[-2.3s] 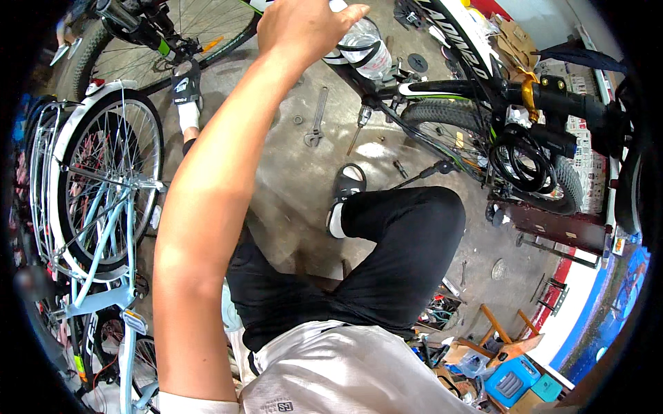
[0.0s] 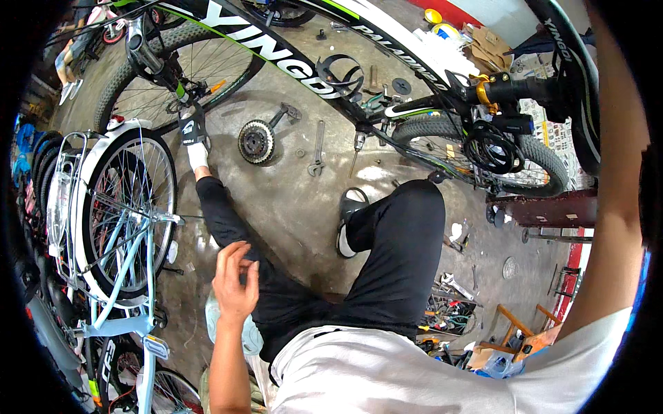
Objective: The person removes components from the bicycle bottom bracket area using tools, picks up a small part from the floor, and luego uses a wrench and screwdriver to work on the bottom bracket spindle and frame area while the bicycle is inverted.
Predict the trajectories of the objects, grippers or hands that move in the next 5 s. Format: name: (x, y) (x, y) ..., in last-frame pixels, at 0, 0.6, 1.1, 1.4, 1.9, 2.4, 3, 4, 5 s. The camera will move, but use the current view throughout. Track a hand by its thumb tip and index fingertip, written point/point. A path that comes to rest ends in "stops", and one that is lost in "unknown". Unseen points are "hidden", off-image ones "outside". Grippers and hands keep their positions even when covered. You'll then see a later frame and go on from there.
black crank arm with pedal: hidden (342, 164) (288, 183) (306, 113) (332, 57) (361, 78) (373, 87) (377, 81) (336, 62)
left hand: (250, 262)/(245, 247) (322, 255)/(309, 236) (294, 221)/(281, 224) (312, 125)/(310, 129) (357, 88)/(359, 85) (364, 92)/(365, 89) (369, 98)/(369, 91) (333, 133)/(336, 133) (367, 99)/(366, 94)

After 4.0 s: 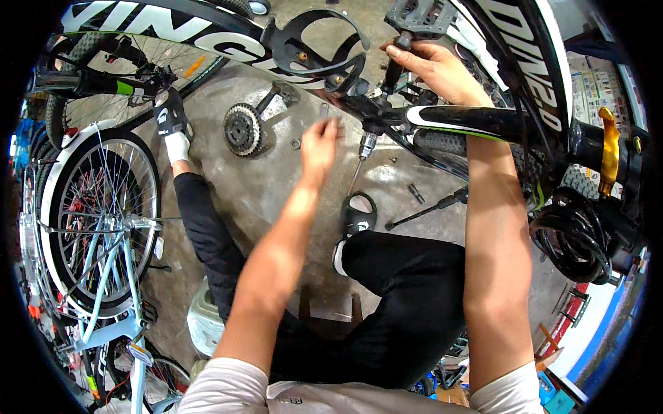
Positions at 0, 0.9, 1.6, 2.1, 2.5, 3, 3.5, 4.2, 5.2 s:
black crank arm with pedal: (399, 57) (338, 26) (390, 52) (393, 53) (393, 58) (393, 60) (391, 62) (390, 68) (392, 68)
left hand: (335, 123)/(339, 122) (382, 82)/(381, 74) (385, 84)/(383, 82) (344, 180)/(356, 192) (352, 184)/(358, 192) (353, 148)/(365, 155) (361, 146)/(369, 154) (348, 141)/(366, 154) (353, 175)/(367, 184)
right hand: (392, 66)/(388, 53) (404, 46)/(395, 50) (375, 52)/(372, 48) (390, 52)/(382, 50) (386, 49)/(381, 52) (387, 47)/(382, 49) (383, 48)/(385, 56) (380, 44)/(385, 61) (383, 42)/(394, 63)

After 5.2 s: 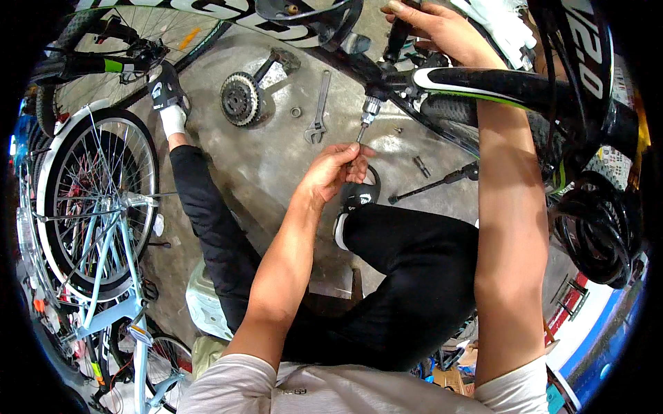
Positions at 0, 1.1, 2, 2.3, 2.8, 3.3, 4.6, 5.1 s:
black crank arm with pedal: (400, 30) (399, 28) (396, 30) (399, 24) (411, 13) (424, 7) hidden hidden
green-handled pliers: hidden hidden hidden hidden hidden hidden (394, 57) (359, 75)
left hand: (357, 143)/(372, 153) (356, 138)/(369, 148) (360, 140)/(366, 152) (361, 141)/(365, 149) (322, 149)/(314, 140) (364, 102)/(366, 81) (385, 82)/(387, 63) (359, 101)/(368, 86)
right hand: (390, 2)/(402, 26) (391, 8)/(390, 12) (385, 4)/(397, 27) (392, 11)/(388, 17) (399, 7)/(396, 18) (409, 2)/(402, 10) outside/(463, 6) (455, 18)/(434, 2)

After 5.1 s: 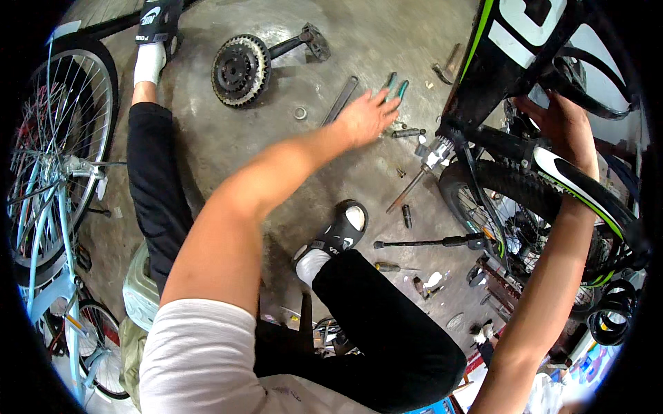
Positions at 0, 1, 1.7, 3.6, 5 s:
black crank arm with pedal: hidden (516, 91) (507, 96) (515, 107) (510, 102)
green-handled pliers: (391, 96) (288, 209) (268, 235) (373, 167) (351, 145)
metal rod tool with silver socket: (424, 171) (424, 171) (424, 171) (413, 186) (398, 169)
left hand: (379, 124)/(394, 111) (259, 231)/(263, 227) (261, 239)/(288, 203) (343, 162)/(347, 134) (328, 100)/(329, 107)
right hand: (541, 111)/(539, 88) (523, 81)/(502, 79) (524, 77)/(501, 68) (535, 75)/(515, 89) (532, 71)/(511, 84)

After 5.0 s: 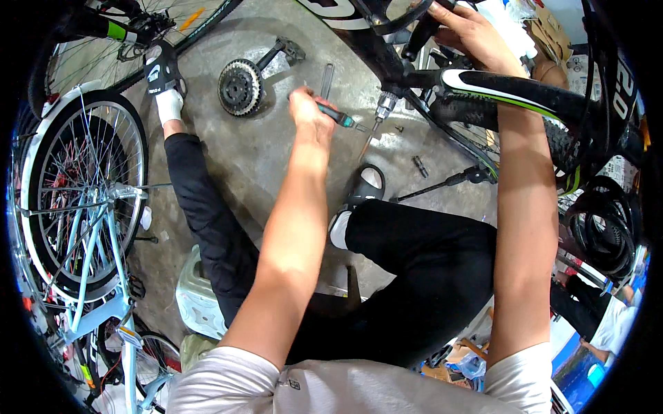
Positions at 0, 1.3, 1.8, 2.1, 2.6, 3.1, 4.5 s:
left hand: (309, 89)/(312, 94) (311, 95)/(324, 101) (310, 77)/(301, 81) (325, 93)/(338, 103) (316, 83)/(316, 88) (302, 83)/(310, 89) (316, 89)/(319, 94)

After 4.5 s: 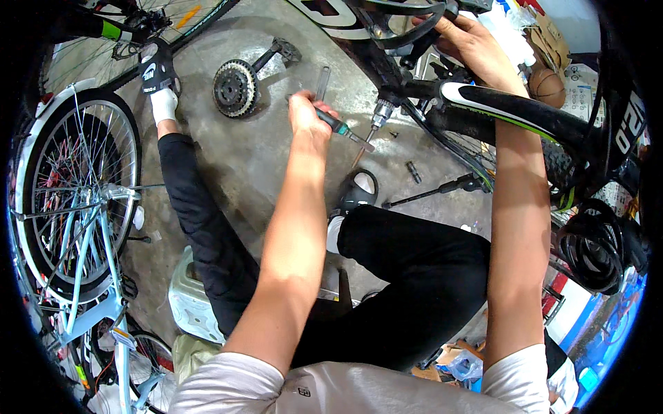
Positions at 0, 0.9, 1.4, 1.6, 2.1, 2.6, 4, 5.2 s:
black crank arm with pedal: (429, 36) (426, 36) (422, 33) (414, 31) (422, 34) stops
green-handled pliers: (337, 125) (335, 126) (330, 126) (335, 126) (323, 127) (335, 130) stops
left hand: (309, 93)/(311, 98) (303, 90)/(305, 98) (298, 89)/(308, 98) (319, 97)/(325, 107) (333, 93)/(310, 100) (308, 97)/(310, 104) (303, 96)/(314, 103) (300, 91)/(297, 95)
right hand: (429, 13)/(417, 19) (429, 11)/(422, 24) (426, 12)/(429, 32) (419, 6)/(415, 22) (427, 15)/(417, 16) (426, 10)/(422, 24) (426, 16)/(417, 15) (429, 17)/(418, 17)

